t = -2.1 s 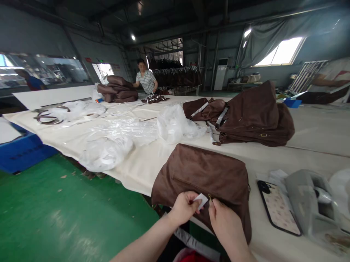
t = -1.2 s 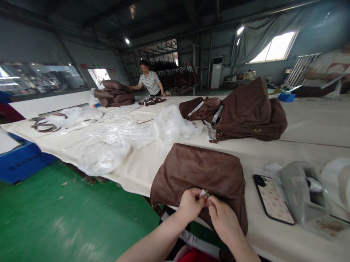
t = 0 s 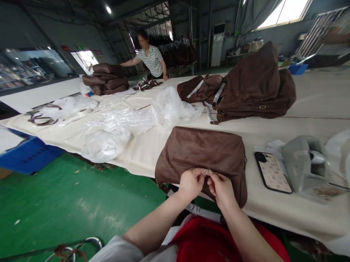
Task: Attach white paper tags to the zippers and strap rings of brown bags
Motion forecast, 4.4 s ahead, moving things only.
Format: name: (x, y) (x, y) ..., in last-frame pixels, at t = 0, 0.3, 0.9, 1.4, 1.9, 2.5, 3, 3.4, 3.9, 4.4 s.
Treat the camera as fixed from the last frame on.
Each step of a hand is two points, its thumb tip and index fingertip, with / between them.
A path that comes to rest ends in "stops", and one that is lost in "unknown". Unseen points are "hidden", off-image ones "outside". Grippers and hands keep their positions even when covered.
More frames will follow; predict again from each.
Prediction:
piece of clear tape: hidden hidden hidden hidden hidden hidden (324, 194) (265, 185) (207, 177) (207, 178)
left hand: (203, 175)/(209, 174) (205, 174)/(209, 172) (203, 172)/(206, 171) (204, 182)/(207, 173) (207, 172)/(207, 175) (209, 174)/(204, 175) (208, 174)/(204, 176) (204, 175)/(205, 174) (201, 178)/(203, 172) (205, 177)/(207, 178)
right hand: (209, 170)/(207, 175) (213, 171)/(208, 174) (206, 170)/(206, 177) (206, 171)/(206, 179) (215, 171)/(211, 177) (339, 180)/(327, 181) (337, 195)/(330, 197) unknown

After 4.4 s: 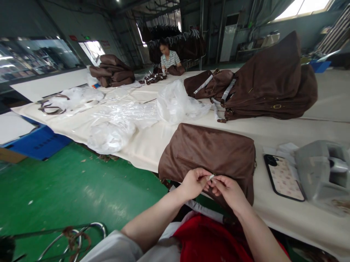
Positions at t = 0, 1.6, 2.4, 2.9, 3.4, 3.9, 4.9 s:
brown leather bag: (209, 159) (209, 159) (216, 161) (216, 160) (218, 158) (220, 159) (216, 159)
white paper tag: (211, 178) (213, 178) (221, 179) (220, 169) (221, 170) hidden hidden
left hand: (211, 178)/(213, 179) (210, 176)/(214, 175) (217, 170)/(216, 170) (218, 169)/(215, 168) (218, 169)/(216, 167) (217, 165)/(220, 160) (202, 177)/(202, 145)
right hand: (212, 179)/(209, 182) (210, 182)/(212, 185) (222, 181)/(220, 180) (223, 170)/(227, 177) (226, 175)/(225, 168) (226, 176)/(226, 170) (219, 173)/(214, 169)

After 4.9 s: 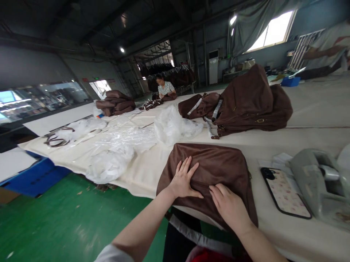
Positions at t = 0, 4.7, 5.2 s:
brown leather bag: (248, 91) (240, 98) (273, 79)
left hand: (201, 199)/(197, 164) (181, 182)/(181, 175) (180, 174)/(181, 173)
right hand: (218, 194)/(212, 190) (231, 110)/(232, 110) (307, 55)/(285, 55)

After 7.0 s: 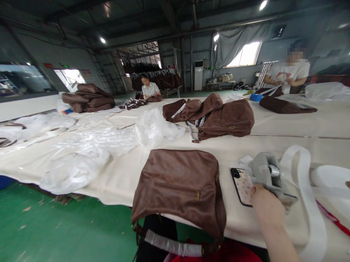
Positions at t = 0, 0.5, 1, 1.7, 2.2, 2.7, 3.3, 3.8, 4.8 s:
white paper tag: hidden (244, 184) (215, 191) (185, 204) (186, 209) (187, 200) (188, 201) (186, 196) (187, 195)
right hand: (255, 191)/(254, 195) (250, 192)/(251, 189) (222, 197)/(220, 197) (199, 198)/(202, 203) (194, 201)/(195, 206) (192, 202)/(194, 207) (192, 200)/(191, 202) (192, 196)/(189, 199) (187, 195)/(188, 204)

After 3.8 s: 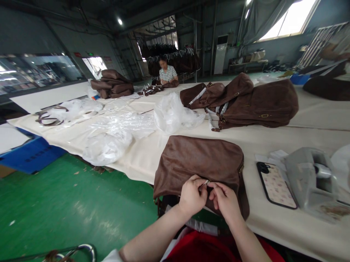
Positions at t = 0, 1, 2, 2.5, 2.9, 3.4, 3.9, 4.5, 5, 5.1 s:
piece of clear tape: hidden hidden hidden (340, 204) (340, 226) (211, 186) (207, 188) (208, 189) hidden hidden
left hand: (204, 187)/(210, 187) (205, 191)/(207, 183) (210, 185)/(207, 188) (210, 184)/(206, 187) (209, 185)/(207, 187) (203, 187)/(204, 179) (204, 189)/(208, 188) (205, 191)/(210, 189) (205, 190)/(205, 193) (205, 190)/(207, 193)
right hand: (213, 183)/(208, 186) (208, 182)/(208, 190) (346, 199)/(339, 194) (346, 208)/(343, 209) (347, 226)/(342, 226) (213, 186)/(211, 191) (208, 190)/(207, 194) (207, 188)/(208, 193) (209, 188)/(212, 195) (209, 188)/(211, 196)

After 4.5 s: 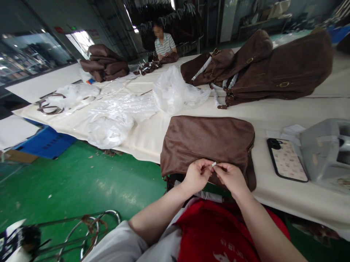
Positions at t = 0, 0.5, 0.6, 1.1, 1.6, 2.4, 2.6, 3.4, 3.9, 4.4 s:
brown leather bag: (209, 148) (209, 148) (209, 148) (209, 148) (209, 148) (215, 149) (217, 149) (218, 147) (219, 148) (215, 150)
white paper tag: (214, 165) (214, 163) (213, 164) (214, 164) (216, 166) (224, 162) (223, 157) hidden hidden hidden
left hand: (211, 168)/(216, 167) (211, 167)/(211, 170) (211, 167)/(213, 170) (208, 171)/(215, 167) (213, 156)/(215, 154) (220, 160)/(218, 159) (221, 159)/(218, 158) (220, 152)/(224, 147) (222, 151)/(225, 144) (202, 174)/(205, 141)
right hand: (213, 165)/(214, 170) (216, 166)/(218, 172) (215, 165)/(217, 172) (216, 164)/(215, 169) (214, 170)/(214, 169) (227, 163)/(226, 165) (225, 158)/(227, 164) (225, 163)/(228, 169) (227, 163)/(228, 169) (221, 163)/(216, 158)

